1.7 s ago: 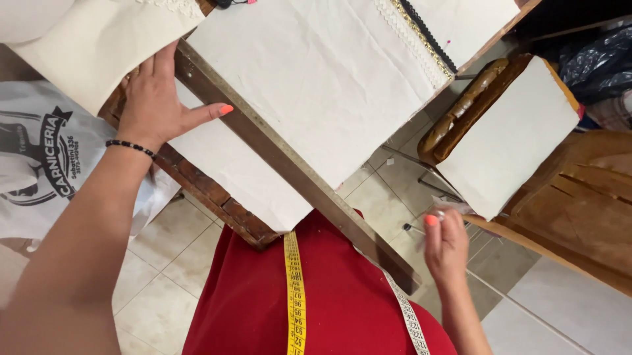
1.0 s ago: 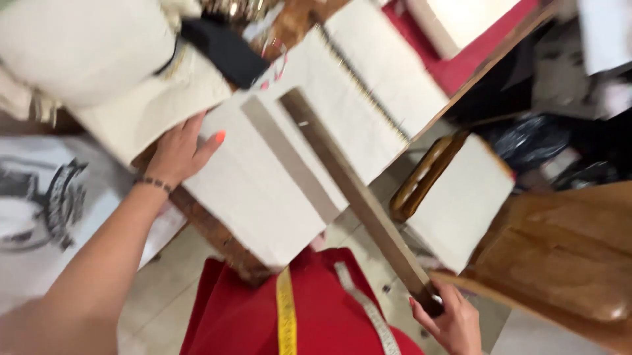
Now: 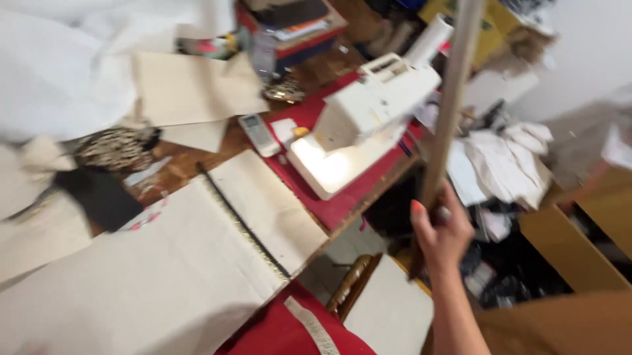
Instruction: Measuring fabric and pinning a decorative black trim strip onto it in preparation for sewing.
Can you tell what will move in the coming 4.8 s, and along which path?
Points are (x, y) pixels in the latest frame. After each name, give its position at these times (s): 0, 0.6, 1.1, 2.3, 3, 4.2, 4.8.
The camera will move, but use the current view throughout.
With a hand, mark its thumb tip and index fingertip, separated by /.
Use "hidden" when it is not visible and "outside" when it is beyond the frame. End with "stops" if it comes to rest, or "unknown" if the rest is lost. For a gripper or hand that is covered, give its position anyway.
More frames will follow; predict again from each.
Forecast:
long wooden ruler: (449, 108) outside (62, 116) (105, 124) stops
cream fabric panel with trims: (148, 271) (148, 271) (148, 271) (174, 278) (210, 277) stops
sequined heart-shaped pincushion: (114, 150) (114, 150) (114, 150) (114, 150) (114, 150) (140, 101) (156, 134)
lilac marking pen: (443, 213) (196, 91) (166, 93) (184, 148) stops
right hand: (402, 205)/(429, 181) (198, 110)/(179, 72) (166, 86)/(152, 75) (270, 203)/(278, 182) (298, 196)/(293, 180) (144, 124)/(140, 102) (150, 159)/(124, 132)

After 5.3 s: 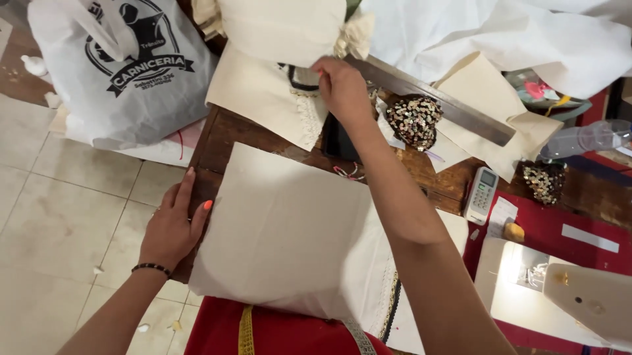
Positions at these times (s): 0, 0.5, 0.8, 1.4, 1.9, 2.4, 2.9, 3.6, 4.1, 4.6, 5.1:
black trim strip: (296, 79) (305, 83) (342, 69) (391, 82) (283, 273) (299, 293) (311, 307) (294, 292) (283, 259) (279, 256) (280, 254)
left hand: (208, 203)/(191, 171) (208, 204)/(192, 172) (207, 207)/(191, 172) (202, 207)/(184, 169) (265, 313)/(275, 298) (270, 306)/(274, 296) (271, 297)/(269, 283) (206, 353)/(207, 344) (255, 353)/(256, 353) (253, 348)/(256, 350) (254, 347)/(256, 351)
right hand: (318, 77)/(308, 68) (302, 92)/(306, 87) (347, 60)/(350, 59) (404, 36)/(404, 26) (270, 300)/(268, 292) (320, 311)/(317, 306) (356, 338)/(350, 328) (367, 251)/(372, 246) (302, 183)/(309, 185) (298, 181)/(305, 184) (301, 178)/(304, 178)

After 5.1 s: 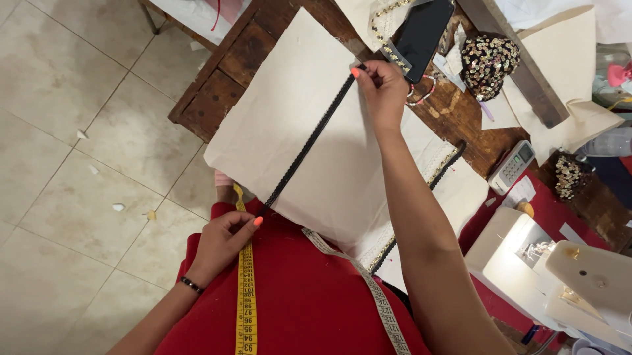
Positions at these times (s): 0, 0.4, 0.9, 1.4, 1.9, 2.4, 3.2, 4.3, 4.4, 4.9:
black trim strip: (308, 144) (310, 142) (315, 138) stops
right hand: (357, 71)/(361, 70) (358, 68)/(365, 68) (364, 69)/(367, 67) (364, 66)/(368, 67) (364, 66)/(367, 71) (368, 65)/(369, 68) (366, 63)/(369, 63) (368, 69)/(368, 66) (370, 67)/(371, 66) (370, 63)/(371, 69)

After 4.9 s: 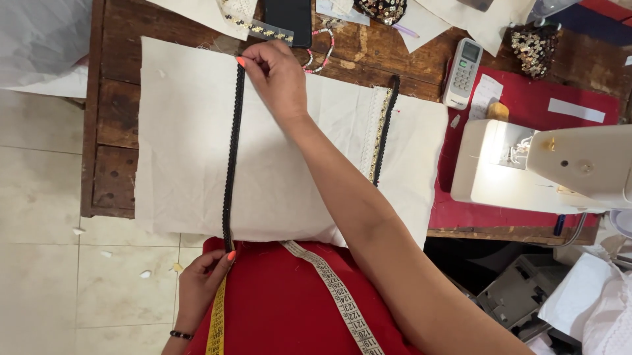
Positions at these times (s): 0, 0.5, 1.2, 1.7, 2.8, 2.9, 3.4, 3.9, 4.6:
black trim strip: (233, 158) (232, 160) (228, 167) (227, 166) (231, 169) (232, 171) (232, 157) (234, 152) (232, 149)
left hand: (232, 257)/(232, 259) (228, 260)/(230, 263) (221, 272)/(224, 269) (224, 274)/(227, 272) (240, 136)/(250, 118) (244, 117)/(253, 100) (244, 122)/(250, 98) (244, 100)/(244, 90) (242, 105)/(240, 62)
right hand: (241, 59)/(245, 64) (240, 61)/(240, 63) (237, 64)/(239, 66) (231, 66)/(236, 70) (236, 64)/(242, 61) (236, 64)/(242, 60) (238, 60)/(242, 59) (237, 61)/(242, 56) (239, 54)/(243, 49)

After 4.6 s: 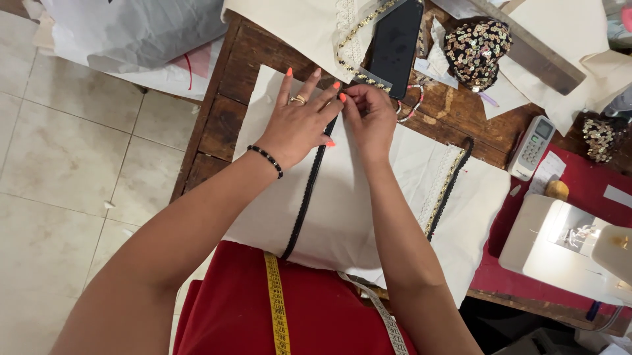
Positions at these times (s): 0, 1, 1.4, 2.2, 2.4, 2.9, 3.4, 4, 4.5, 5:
right hand: (343, 96)/(348, 93) (493, 96)/(500, 87) (495, 61)/(495, 51) (506, 60)/(505, 67) (395, 114)/(399, 113) (365, 129)/(358, 130) (354, 116)/(346, 118) (348, 117)/(339, 120) (353, 119)/(342, 120) (356, 115)/(344, 117)

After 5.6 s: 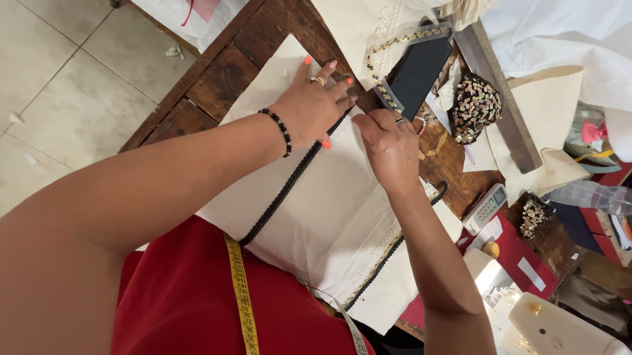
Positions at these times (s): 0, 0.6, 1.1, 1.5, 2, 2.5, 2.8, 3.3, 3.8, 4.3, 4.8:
black trim strip: (297, 176) (297, 176) (297, 176) (297, 174) (301, 171) (298, 172) (305, 167) stops
left hand: (328, 146)/(353, 96) (330, 148)/(352, 98) (329, 147)/(348, 105) (329, 145)/(353, 101) (329, 144)/(354, 90) (307, 188)/(318, 159) (291, 214)/(298, 190) (252, 233)/(275, 225) (264, 220)/(289, 209) (270, 214)/(286, 201) (272, 211)/(275, 215)
right hand: (374, 121)/(358, 120) (363, 122)/(355, 120) (354, 117)/(350, 120) (357, 133)/(355, 119) (365, 123)/(361, 108) (352, 133)/(347, 113) (336, 135)/(351, 112) (332, 135)/(352, 113) stops

